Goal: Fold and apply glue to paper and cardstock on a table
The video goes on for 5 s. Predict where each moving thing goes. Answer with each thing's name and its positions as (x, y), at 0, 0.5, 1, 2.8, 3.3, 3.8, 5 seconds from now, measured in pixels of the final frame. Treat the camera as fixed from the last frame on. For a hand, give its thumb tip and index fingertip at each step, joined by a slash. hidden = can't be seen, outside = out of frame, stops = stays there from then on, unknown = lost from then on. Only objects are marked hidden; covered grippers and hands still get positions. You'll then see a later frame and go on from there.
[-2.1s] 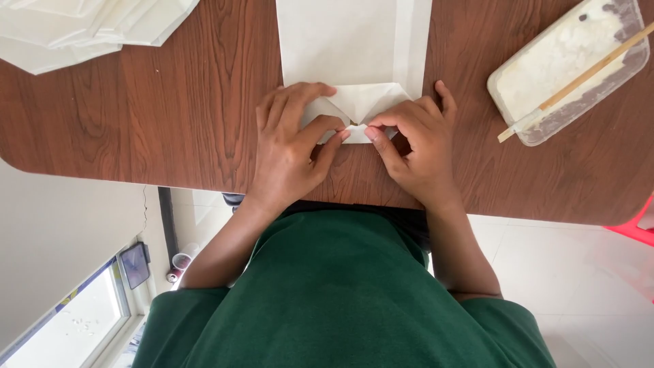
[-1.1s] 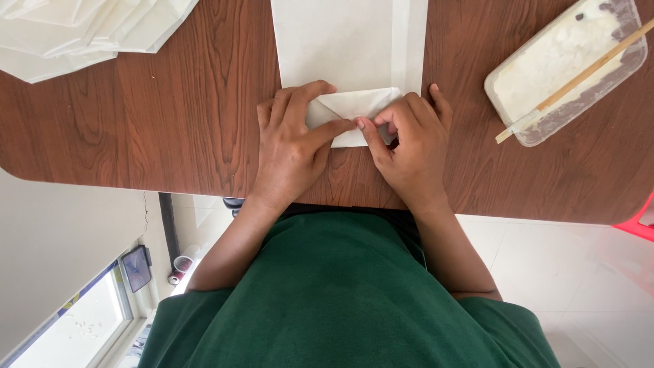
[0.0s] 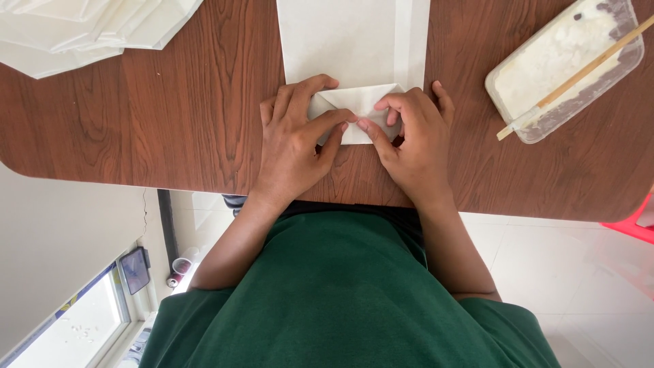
white paper bag folded around yellow cardstock: (354, 61) (353, 62) (353, 61) (371, 32) stops
long wooden glue brush: (577, 78) (577, 78) (577, 78) hidden outside outside outside
left hand: (341, 122)/(349, 124) (340, 121)/(348, 123) (325, 122)/(349, 124) (462, 130)/(520, 60) (478, 127)/(508, 76) (469, 132)/(505, 86) (469, 128)/(507, 85)
right hand: (359, 119)/(379, 107) (365, 115)/(377, 107) (335, 139)/(376, 109) unknown

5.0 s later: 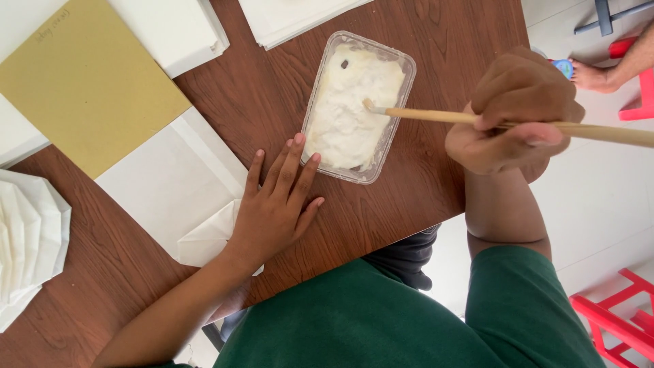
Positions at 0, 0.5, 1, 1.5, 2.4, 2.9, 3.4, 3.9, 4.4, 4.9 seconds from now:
white paper bag folded around yellow cardstock: (178, 184) (178, 184) (178, 184) (178, 184) (178, 184) (181, 186) (112, 178) (141, 169) (140, 176) (138, 175)
long wooden glue brush: (490, 121) (483, 111) (495, 126) (489, 75) outside (332, 29) (275, 107) (273, 139) (265, 145) (255, 153)
left hand: (322, 192)/(318, 154) (323, 194)/(319, 154) (325, 194)/(321, 155) (326, 194)/(322, 153) (195, 175)/(114, 151) (223, 186)/(96, 145) (136, 173)/(77, 133) (187, 194)/(147, 137) (182, 200)/(145, 140) (180, 198)/(144, 140)
right hand: (549, 131)/(485, 117) (528, 123)/(470, 112) (590, 149)/(519, 122) (600, 73)/(551, 63) outside/(509, 35) (405, 18)/(401, 20) (299, 115)/(281, 94) (277, 136)/(283, 128) (251, 150)/(268, 152) (244, 155)/(246, 161)

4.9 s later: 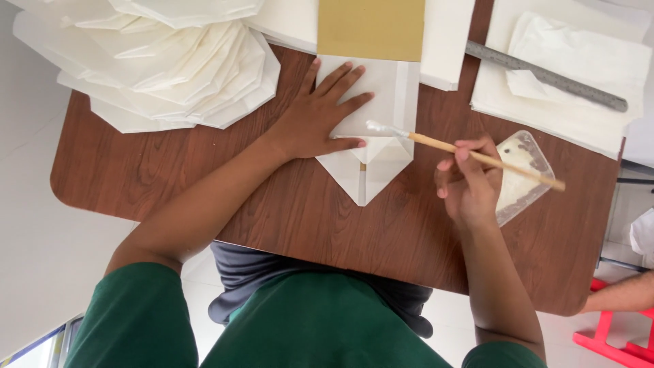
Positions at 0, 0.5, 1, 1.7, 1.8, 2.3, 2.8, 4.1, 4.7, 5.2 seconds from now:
long wooden glue brush: (465, 152) (468, 167) (481, 179) (469, 182) (447, 182) (463, 210) (459, 226) (450, 220) (453, 221) (457, 212)
right hand: (465, 148)/(459, 152) (471, 160)/(455, 162) (468, 175)/(457, 172) (458, 172)/(452, 166) (444, 175)/(430, 168) (427, 206)/(419, 194) (409, 220)/(411, 206) (407, 208)/(403, 202) (407, 206)/(405, 201) (418, 202)/(412, 196)

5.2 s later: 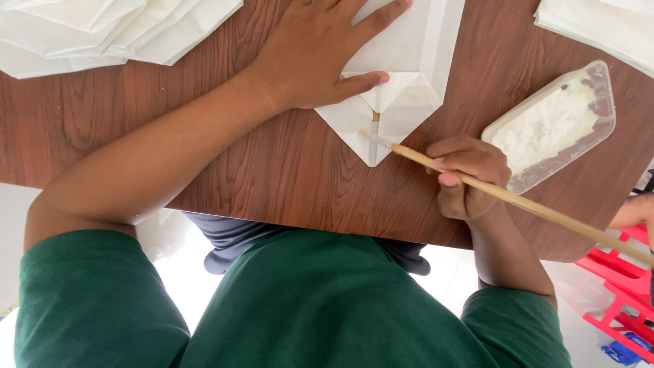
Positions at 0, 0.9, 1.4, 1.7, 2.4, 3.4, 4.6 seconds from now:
long wooden glue brush: (501, 192) (501, 187) (503, 182) (490, 187) (514, 185) (499, 212) (514, 149)
right hand: (449, 175)/(440, 162) (461, 177)/(444, 169) (457, 175)/(441, 168) (431, 171)/(420, 162) (484, 180)/(464, 172) (463, 193)/(454, 181) (479, 143)/(463, 141)

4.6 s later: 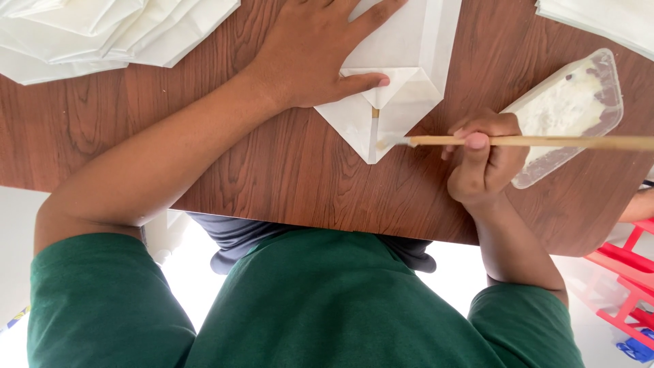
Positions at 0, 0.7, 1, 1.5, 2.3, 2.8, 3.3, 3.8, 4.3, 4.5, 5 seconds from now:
long wooden glue brush: (516, 141) (514, 161) (469, 239) (516, 160) (515, 185) (514, 181) (513, 175) (503, 185) (500, 187) (510, 186) (514, 187)
right hand: (479, 136)/(463, 135) (471, 148)/(461, 145) (423, 203)/(436, 191) (490, 142)/(477, 145) (463, 175)/(449, 168) (461, 175)/(447, 170) (456, 174)/(443, 170) (449, 175)/(435, 167) (450, 176)/(435, 167) (461, 176)/(447, 171) (482, 174)/(468, 159)

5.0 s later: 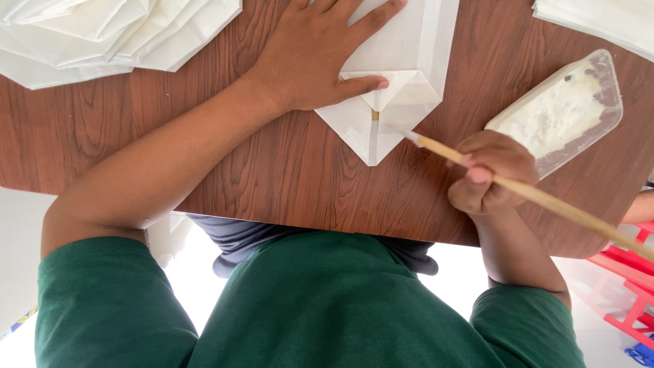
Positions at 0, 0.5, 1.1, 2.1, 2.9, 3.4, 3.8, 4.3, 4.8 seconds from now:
white paper bag folded around yellow cardstock: (384, 45) (385, 46) (389, 44) (441, 28) (430, 51) (403, 79) (390, 86) (390, 85) (396, 95)
long wooden glue brush: (513, 186) (502, 180) (512, 188) (616, 124) hidden hidden (604, 138) stops
left hand: (392, 83)/outside (392, 83)/outside (392, 81)/outside (510, 180)/(550, 90) (411, 175)/(459, 132) (365, 148)/(372, 144) (348, 162)/(364, 147) (352, 161)/(366, 145) (350, 166)/(356, 169)
right hand: (482, 173)/(468, 159) (456, 174)/(442, 163) (470, 177)/(459, 160) outside unknown

